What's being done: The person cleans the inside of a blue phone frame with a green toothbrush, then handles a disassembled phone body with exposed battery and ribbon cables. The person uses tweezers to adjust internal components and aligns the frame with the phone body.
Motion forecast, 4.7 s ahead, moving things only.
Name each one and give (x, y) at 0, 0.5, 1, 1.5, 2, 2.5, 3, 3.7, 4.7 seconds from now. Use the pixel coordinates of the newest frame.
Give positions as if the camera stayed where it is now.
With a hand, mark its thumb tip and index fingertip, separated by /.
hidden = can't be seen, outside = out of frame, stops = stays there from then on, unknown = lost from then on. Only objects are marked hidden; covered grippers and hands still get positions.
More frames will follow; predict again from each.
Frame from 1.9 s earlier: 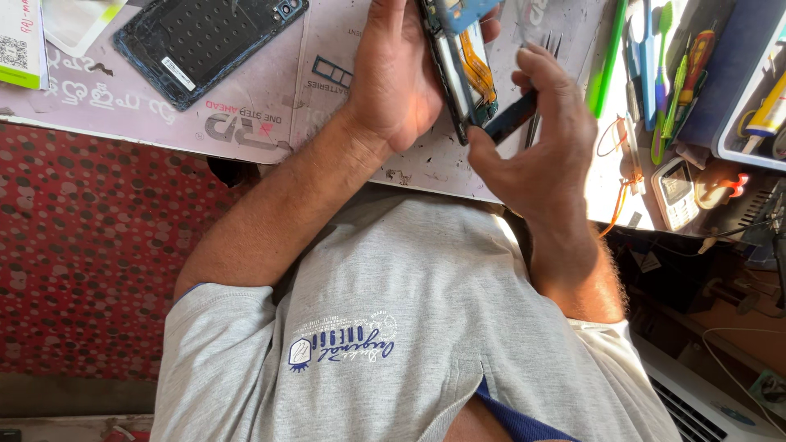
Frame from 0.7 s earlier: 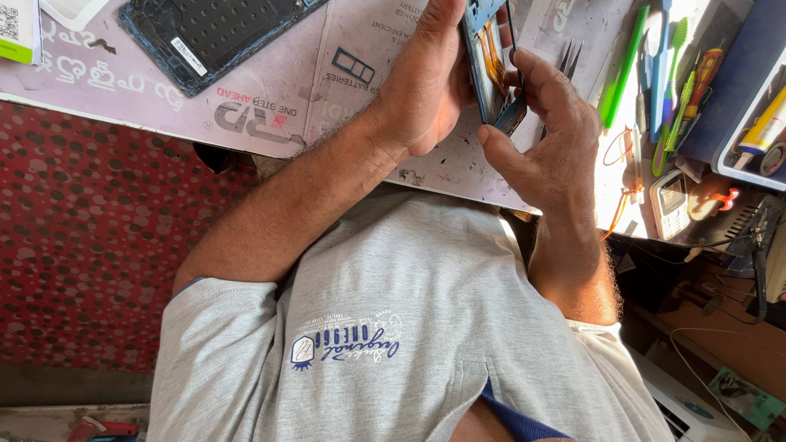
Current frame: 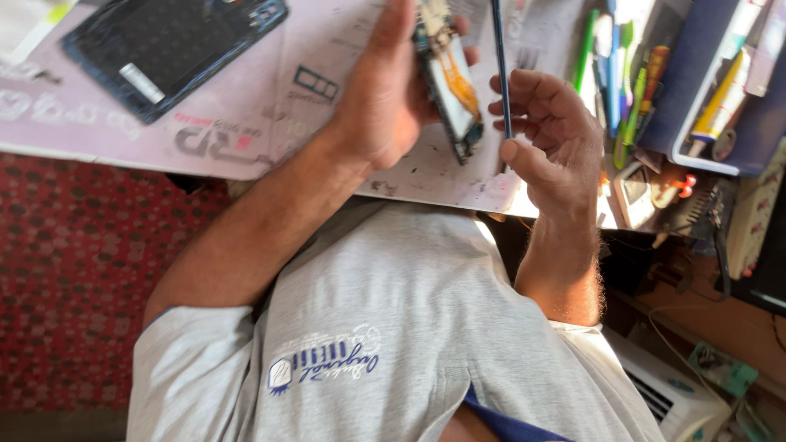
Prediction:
disassembled phone body with battery and orange ribbon cables: (445, 71) (469, 65) (458, 73) (448, 61) (448, 60) (447, 58) (467, 53) (473, 64) (491, 52)
blue phone frame: (501, 59) (559, 97) (544, 90) (460, 63) (456, 62) (453, 60) (471, 54) (474, 64) (491, 52)
left hand: (389, 18)/(456, 13) (426, 11)/(470, 4) (413, 22)/(460, 14) (390, 21)/(459, 13) (403, 29)/outside (440, 40)/(454, 2) (439, 36)/(474, 26) (443, 44)/(447, 27) (446, 44)/(453, 25)
right hand: (505, 142)/(520, 74) (591, 175)/(571, 118) (565, 174)/(556, 112) (463, 146)/(491, 90) (458, 144)/(477, 85) (448, 145)/(474, 81) (452, 147)/(527, 58) (494, 117)/(513, 106) (510, 126)/(534, 86)

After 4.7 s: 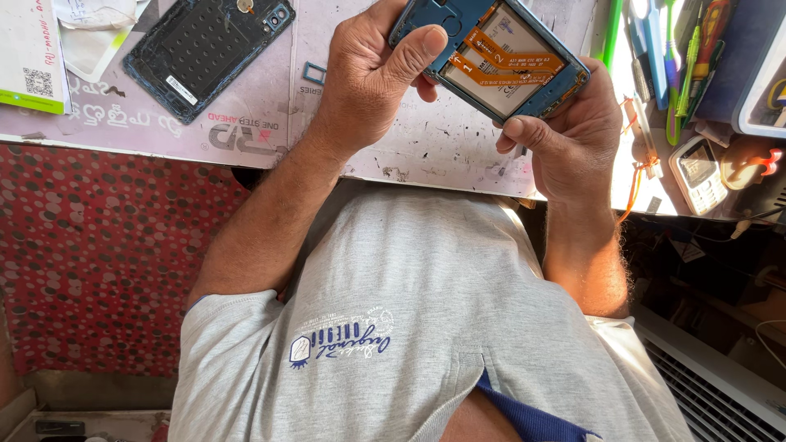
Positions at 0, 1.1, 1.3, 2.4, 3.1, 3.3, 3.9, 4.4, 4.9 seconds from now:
disassembled phone body with battery and orange ribbon cables: (489, 48) (486, 53) (487, 55) (473, 55) (467, 53) (465, 55) (465, 58) stops
blue phone frame: (489, 48) (486, 53) (487, 55) (473, 55) (467, 53) (465, 55) (465, 58) stops
left hand: (433, 45)/(448, 25) (429, 44)/(446, 27) (434, 43)/(449, 23) (443, 55)/(447, 27) (431, 41)/(437, 38) stops
right hand: (516, 121)/(543, 78) (537, 100)/(542, 81) (537, 99)/(538, 79) (525, 99)/(527, 85) (520, 98)/(522, 85) (522, 98)/(525, 91) (522, 99)/(522, 91) stops

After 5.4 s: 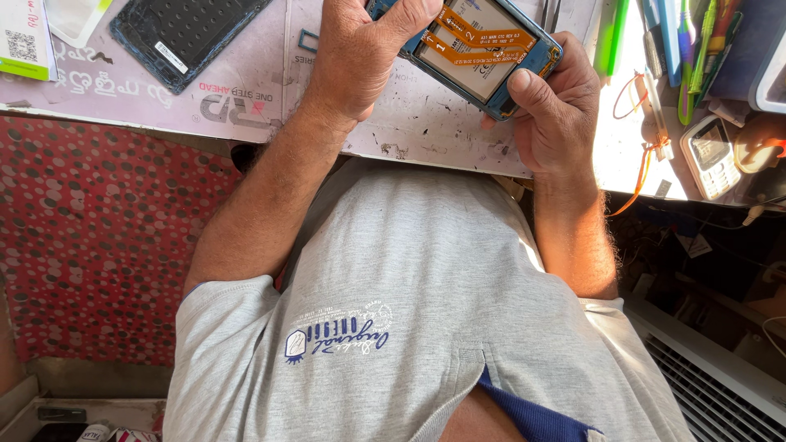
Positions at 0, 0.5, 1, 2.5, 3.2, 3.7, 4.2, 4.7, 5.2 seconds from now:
disassembled phone body with battery and orange ribbon cables: (464, 31) (472, 35) (479, 26) stops
blue phone frame: (464, 31) (472, 34) (479, 25) stops
left hand: (428, 5)/(433, 4) (443, 34)/(437, 6) (452, 39)/(440, 8) (450, 41)/(442, 8) (452, 44)/(441, 15) (450, 43)/(439, 14) stops
right hand: (523, 73)/(523, 60) (530, 69)/(534, 63) (569, 45)/(547, 50) (554, 55)/(546, 57) stops

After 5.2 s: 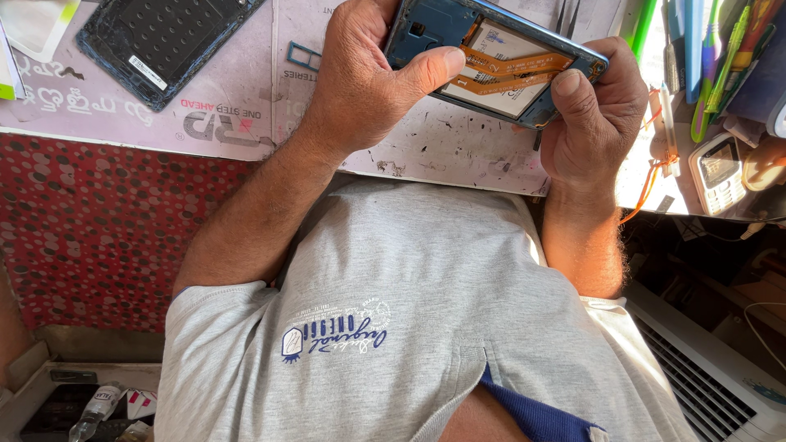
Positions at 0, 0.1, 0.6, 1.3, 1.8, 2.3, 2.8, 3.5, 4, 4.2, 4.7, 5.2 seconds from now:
right hand: (573, 80)/(564, 79) (572, 80)/(564, 79) (574, 80)/(564, 80) (573, 79)/(564, 80) (560, 74)/(560, 73) (561, 70)/(560, 73) (563, 74)/(560, 70) (562, 74)/(560, 76) (560, 77)/(560, 78) (561, 81)/(563, 77) (563, 79)/(563, 80) (575, 74)/(572, 72)

